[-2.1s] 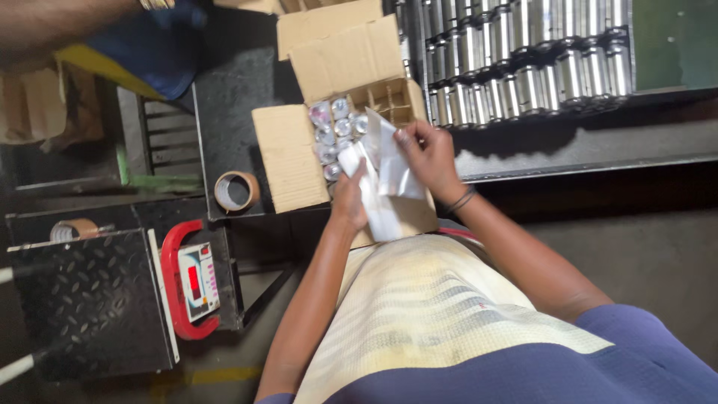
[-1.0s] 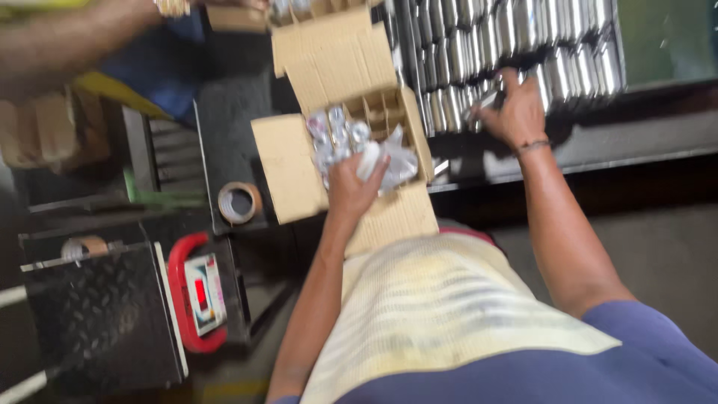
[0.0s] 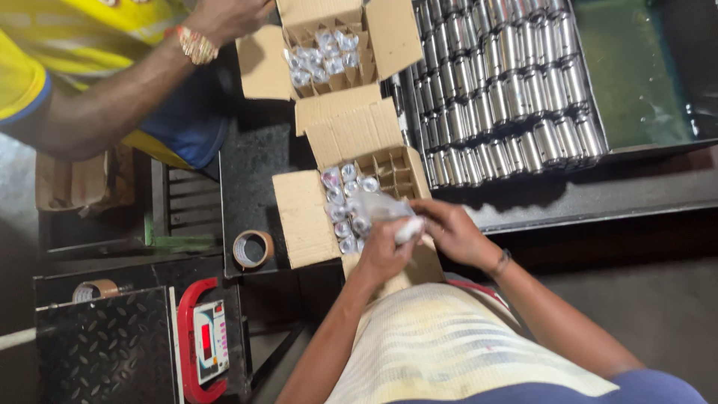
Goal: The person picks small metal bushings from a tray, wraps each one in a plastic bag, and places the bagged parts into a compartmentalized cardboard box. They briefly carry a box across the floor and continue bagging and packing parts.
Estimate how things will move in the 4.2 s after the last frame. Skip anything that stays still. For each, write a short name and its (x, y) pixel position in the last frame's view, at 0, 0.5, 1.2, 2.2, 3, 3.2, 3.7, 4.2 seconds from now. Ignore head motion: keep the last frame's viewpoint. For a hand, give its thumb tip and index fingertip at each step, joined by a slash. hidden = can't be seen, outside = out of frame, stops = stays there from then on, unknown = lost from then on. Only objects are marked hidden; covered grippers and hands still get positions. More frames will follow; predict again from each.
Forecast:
bundle of plastic bags: (408, 231) (341, 266) (376, 253) (370, 225) (381, 205) (417, 214) (373, 252) (387, 201)
steel bushing: (393, 210) (374, 150) (363, 170) stops
steel bushing: hidden hidden hidden hidden (440, 205) (431, 211) (403, 228) (403, 228)
clear plastic bag: (379, 210) (369, 146) (361, 171) hidden hidden hidden hidden hidden
clear plastic bag: hidden hidden hidden (419, 226) (402, 193) (410, 210) (402, 231) hidden
left hand: (406, 233)/(411, 226) (335, 229)/(338, 237) (377, 230)/(386, 227) (392, 205)/(387, 208) (396, 202)/(397, 203) (418, 212)/(420, 202) (375, 227)/(380, 224) (406, 210)/(399, 204)
right hand: (417, 219)/(410, 203) (377, 170)/(388, 149) (354, 161)/(360, 148) (416, 211)/(420, 202) (464, 194)/(453, 218) (433, 204)/(429, 194) (412, 245)/(410, 202) (419, 218)/(423, 204)

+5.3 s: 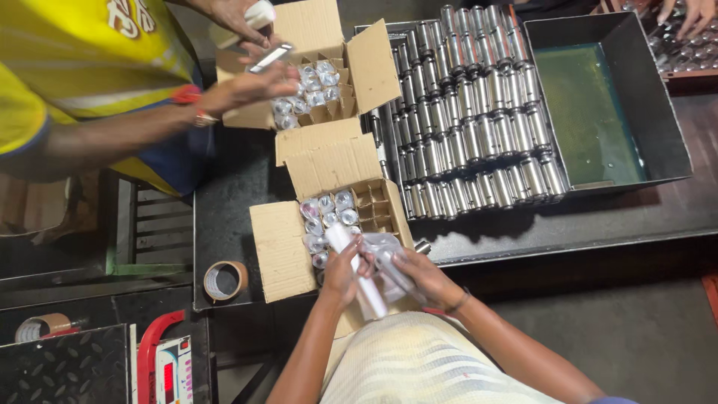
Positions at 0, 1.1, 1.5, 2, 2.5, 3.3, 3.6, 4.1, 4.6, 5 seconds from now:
bundle of plastic bags: (357, 269) (352, 255) (361, 236) (383, 240) (416, 257) (293, 253) (357, 272) (331, 259) (371, 266) (337, 280)
steel bushing: hidden hidden hidden (496, 190) (351, 249) (362, 269) (375, 236) (391, 244) (376, 228) (388, 283)
clear plastic bag: hidden (397, 254) (379, 236) (410, 241) (398, 250) (318, 234) (341, 247) (359, 251) (339, 228) (383, 278)
left hand: (362, 241)/(364, 243) (371, 237)/(369, 236) (372, 240)/(367, 238) (397, 238)/(393, 242) (426, 258)/(428, 256) (308, 243)/(311, 242) (361, 275)/(364, 265) (346, 253)/(348, 249) (360, 276)/(366, 256) (344, 254)/(345, 253)
right hand: (394, 257)/(382, 252) (402, 240)/(408, 229) (482, 207)/(510, 191) (484, 203)/(504, 208) (399, 257)/(386, 224) (376, 276)/(381, 272) (400, 232)/(391, 246) (412, 243)/(396, 256) (400, 223)/(390, 240) (385, 265)/(370, 270)

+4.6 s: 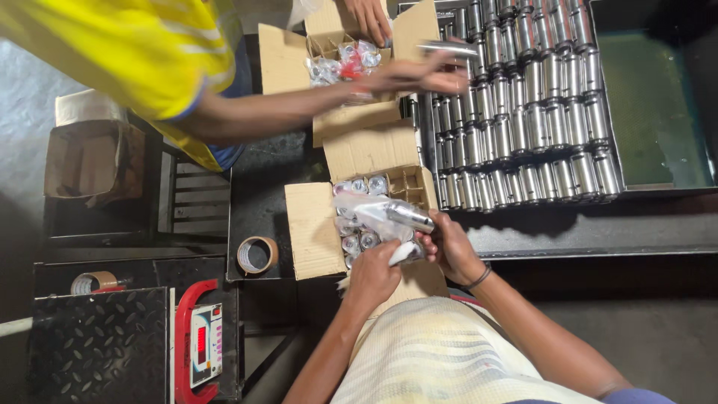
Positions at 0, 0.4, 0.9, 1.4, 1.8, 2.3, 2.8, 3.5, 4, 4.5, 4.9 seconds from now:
bundle of plastic bags: (402, 254) (366, 264) (358, 277) (388, 257) (387, 223) (377, 223) (365, 262) (384, 259) (380, 245) (385, 222) (406, 228)
steel bushing: (409, 215) (417, 272) (409, 217) hidden hidden hidden hidden hidden hidden hidden hidden
steel bushing: hidden hidden hidden hidden hidden (436, 200) (411, 212) (400, 200) stops
steel bushing: hidden hidden hidden hidden hidden hidden hidden hidden hidden (545, 181) (437, 224)
clear plastic bag: (372, 213) (413, 266) (409, 217) hidden hidden hidden hidden hidden hidden hidden hidden
clear plastic bag: hidden hidden hidden (408, 227) (413, 229) (401, 216) (407, 210) (400, 200) stops
clear plastic bag: hidden hidden hidden hidden hidden hidden hidden (402, 262) (426, 238) (410, 222) (418, 207)
left hand: (390, 263)/(398, 243) (375, 240)/(376, 239) (362, 249)/(365, 247) (383, 227)/(385, 220) (403, 232)/(398, 230) (390, 221)/(383, 219) (366, 223)/(370, 231) (373, 229)/(381, 223) (407, 221)/(398, 221) (398, 227)/(386, 228) (423, 229)/(423, 226)
right hand: (435, 213)/(423, 229) (416, 254)/(399, 257) (400, 212)/(410, 207) (406, 219)/(409, 221) (418, 235)/(424, 201) (460, 197)/(452, 218) (417, 216)/(419, 204) (401, 214)/(404, 216) (424, 231)/(425, 236) (508, 204)/(535, 196) (457, 243)/(459, 229)

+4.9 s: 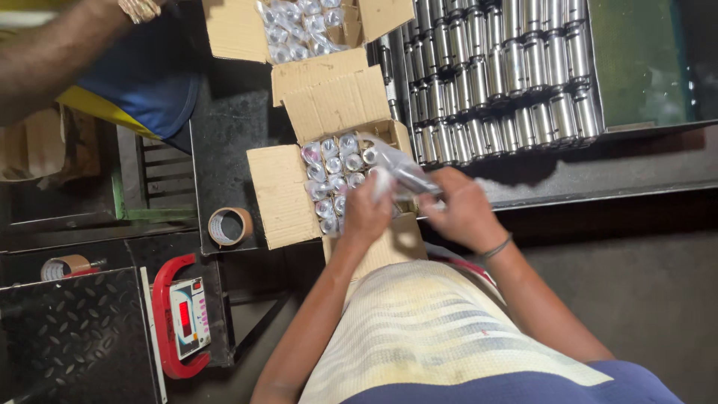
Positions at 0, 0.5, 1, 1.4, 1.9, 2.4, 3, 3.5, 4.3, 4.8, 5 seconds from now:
bundle of plastic bags: (380, 185) (340, 234) (369, 215) (370, 210) (363, 171) (350, 219) (375, 216) (357, 176) (363, 200) (335, 232) (341, 229)
steel bushing: (413, 180) (420, 132) (366, 137) stops
steel bushing: hidden hidden hidden hidden (462, 106) (401, 203) (385, 136) stops
steel bushing: hidden hidden hidden hidden hidden hidden hidden (452, 137) (405, 207) (396, 203) (397, 200)
clear plastic bag: (393, 163) (406, 112) hidden hidden hidden hidden hidden hidden hidden hidden hidden
clear plastic bag: hidden hidden hidden (394, 212) (391, 168) (393, 202) hidden hidden hidden hidden hidden
clear plastic bag: hidden hidden hidden hidden hidden hidden hidden (376, 175) (401, 204) (396, 203) (397, 200)
left hand: (398, 185)/(398, 182) (336, 200)/(342, 202) (357, 193)/(361, 183) (389, 191)/(377, 190) (377, 169)/(370, 169) (349, 186)/(356, 191) (363, 190)/(371, 181) (370, 182)/(365, 179) (370, 174)/(375, 171) (339, 200)/(337, 196) (343, 207)/(349, 202)
right hand: (434, 197)/(436, 183) (405, 141)/(417, 120) (375, 195)/(380, 191) (390, 202)/(385, 173) (480, 106)/(470, 127) (407, 204)/(403, 187) (386, 192)/(387, 189) (438, 159)/(453, 125) (412, 189)/(397, 182) (396, 228)/(393, 205) (396, 200)/(399, 191)

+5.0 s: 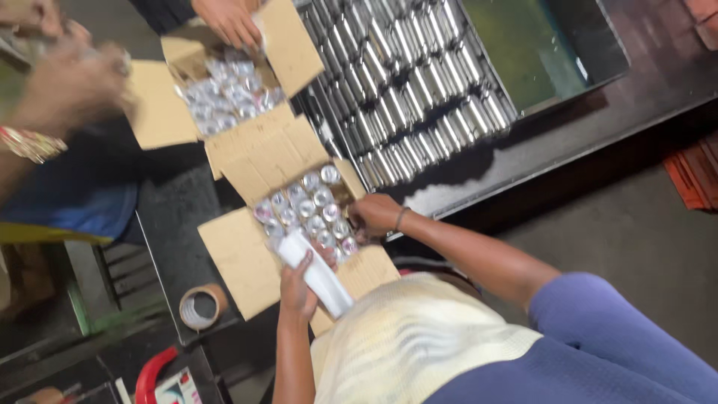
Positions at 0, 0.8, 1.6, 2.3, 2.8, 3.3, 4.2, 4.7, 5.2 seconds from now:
bundle of plastic bags: (315, 273) (300, 234) (323, 268) (318, 275) (336, 238) (305, 224) (321, 278) (323, 258) (305, 224)
steel bushing: hidden (381, 167) (366, 255) (345, 225) hidden hidden (344, 213) stops
steel bushing: hidden hidden hidden hidden hidden (377, 128) (351, 196) hidden hidden
clear plastic bag: hidden (318, 231) (359, 250) (347, 224) hidden hidden hidden hidden hidden
clear plastic bag: hidden hidden hidden hidden (350, 231) (335, 211) (350, 196) hidden hidden
left hand: (311, 252)/(316, 244) (315, 230)/(310, 233) (321, 237)/(325, 236) (319, 248)/(316, 239) (341, 225)/(339, 222) (321, 220)/(317, 232) (315, 245)/(316, 244) (319, 228)/(321, 220) (323, 225)/(314, 231)
right hand: (360, 228)/(361, 219) (381, 184)/(380, 154) (361, 241)/(352, 242) (335, 235)/(339, 218) (348, 250)/(332, 229) (375, 134)/(390, 151) (354, 206)/(345, 195) (343, 210)/(348, 207) (446, 148)/(471, 119)

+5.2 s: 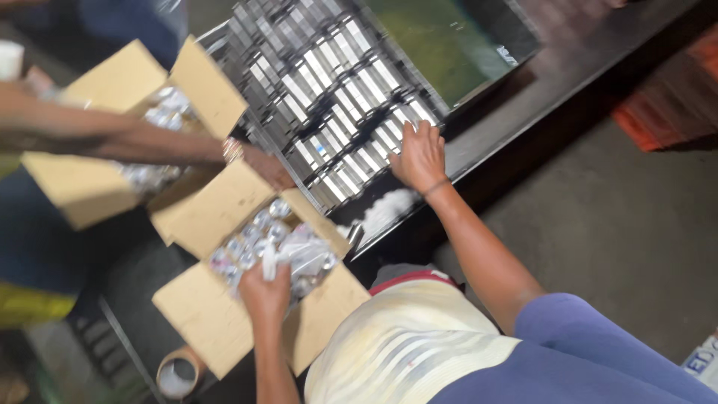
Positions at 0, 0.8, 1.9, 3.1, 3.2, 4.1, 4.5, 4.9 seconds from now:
cardboard box with dividers: (271, 258) (271, 258) (271, 248) (271, 306) (272, 305) (285, 294) (283, 296) (275, 303)
bundle of plastic bags: (269, 263) (265, 312) (293, 327) (260, 325) (261, 323) (283, 341) stops
brown tape roll: (179, 374) (179, 374) (179, 374) (179, 374) (179, 374) (182, 356) (252, 313) (244, 230)
steel bushing: (413, 121) (281, 259) hidden hidden hidden hidden hidden hidden
clear plastic bag: (303, 251) (275, 260) hidden hidden hidden hidden hidden hidden
left hand: (287, 260)/(280, 267) (237, 282)/(252, 287) (289, 300)/(294, 310) (277, 302)/(258, 278) (276, 296)/(257, 277) (308, 294)/(299, 286) (309, 301)/(289, 284) (311, 291)/(286, 304)
right hand: (392, 155)/(407, 124) (290, 259)/(285, 243) (357, 237)/(352, 247) (325, 272)/(335, 231) (334, 271)/(339, 240) (229, 331)/(219, 330) (280, 306)/(272, 288) (255, 238)/(253, 228)

